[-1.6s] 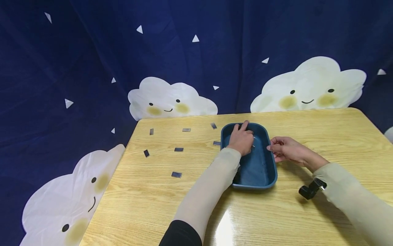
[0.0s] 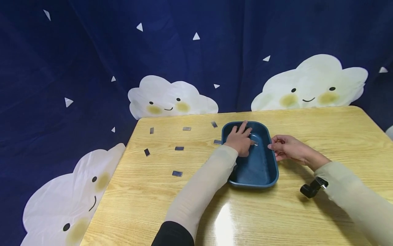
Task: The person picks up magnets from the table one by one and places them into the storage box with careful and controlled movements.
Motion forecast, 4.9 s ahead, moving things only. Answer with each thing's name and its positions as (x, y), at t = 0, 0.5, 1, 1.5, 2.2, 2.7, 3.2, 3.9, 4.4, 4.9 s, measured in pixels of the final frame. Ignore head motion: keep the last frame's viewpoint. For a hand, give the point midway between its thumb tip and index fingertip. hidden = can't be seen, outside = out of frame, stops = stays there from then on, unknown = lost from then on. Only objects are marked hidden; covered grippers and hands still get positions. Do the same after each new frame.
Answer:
left hand: (253, 146) (254, 146) (254, 138) (233, 125) (212, 133) (218, 139) stops
right hand: (271, 146) (271, 146) (271, 146) (271, 147) (272, 147) (278, 146) stops

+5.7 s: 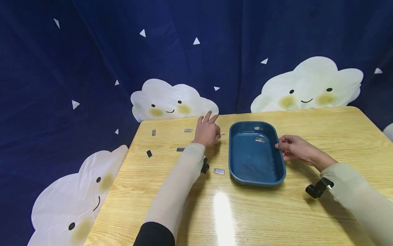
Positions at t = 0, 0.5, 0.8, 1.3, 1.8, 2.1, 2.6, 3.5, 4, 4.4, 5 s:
small silver rectangular magnet: (222, 135) (224, 126) (227, 122) (234, 121) (247, 120) (249, 122) (257, 132) (264, 138) stops
left hand: (221, 135) (223, 128) (227, 124) (233, 122) (245, 121) (249, 124) (256, 133) (263, 140) stops

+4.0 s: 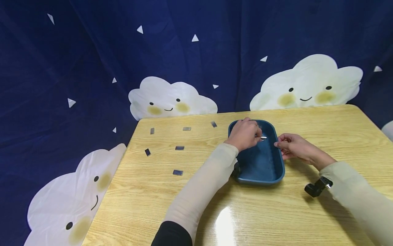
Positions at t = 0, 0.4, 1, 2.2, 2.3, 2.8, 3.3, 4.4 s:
small silver rectangular magnet: (263, 137) (264, 136) (261, 138) (257, 144) (256, 144) (256, 146) (256, 149) (252, 149)
left hand: (262, 140) (262, 139) (261, 140) (256, 144) (256, 144) (259, 144) (254, 147) (262, 131)

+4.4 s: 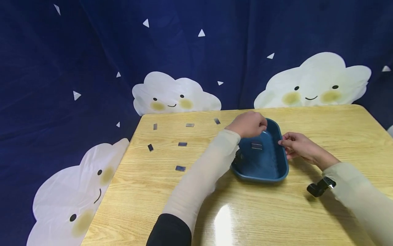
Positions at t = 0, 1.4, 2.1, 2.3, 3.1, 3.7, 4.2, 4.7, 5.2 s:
left hand: (267, 130) (202, 131) (214, 148) (217, 155) (222, 166) (222, 165) (222, 165) (221, 167) (219, 161)

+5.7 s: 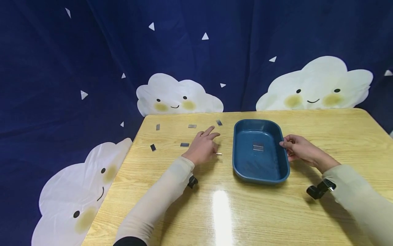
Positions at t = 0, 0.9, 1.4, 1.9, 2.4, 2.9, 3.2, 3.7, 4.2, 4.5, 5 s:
small silver rectangular magnet: (218, 154) (214, 141) (216, 140) (222, 139) (227, 138) (236, 131) (240, 133) (262, 129) (283, 136) (280, 137) (268, 148)
left hand: (217, 155) (213, 143) (215, 143) (220, 142) (225, 139) (234, 135) (239, 135) (260, 131) (279, 136) (275, 138) (265, 150)

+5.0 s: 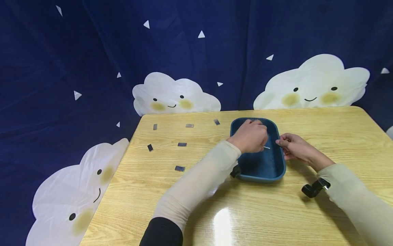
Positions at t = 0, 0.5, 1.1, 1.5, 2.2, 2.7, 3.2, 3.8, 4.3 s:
small silver rectangular magnet: (266, 148) (259, 154) (258, 156) (257, 156) (257, 151) (258, 152) (258, 152) (260, 152) (259, 155)
left hand: (262, 149) (258, 151) (255, 154) (256, 154) (255, 150) (257, 151) (258, 149) (260, 149) (259, 153)

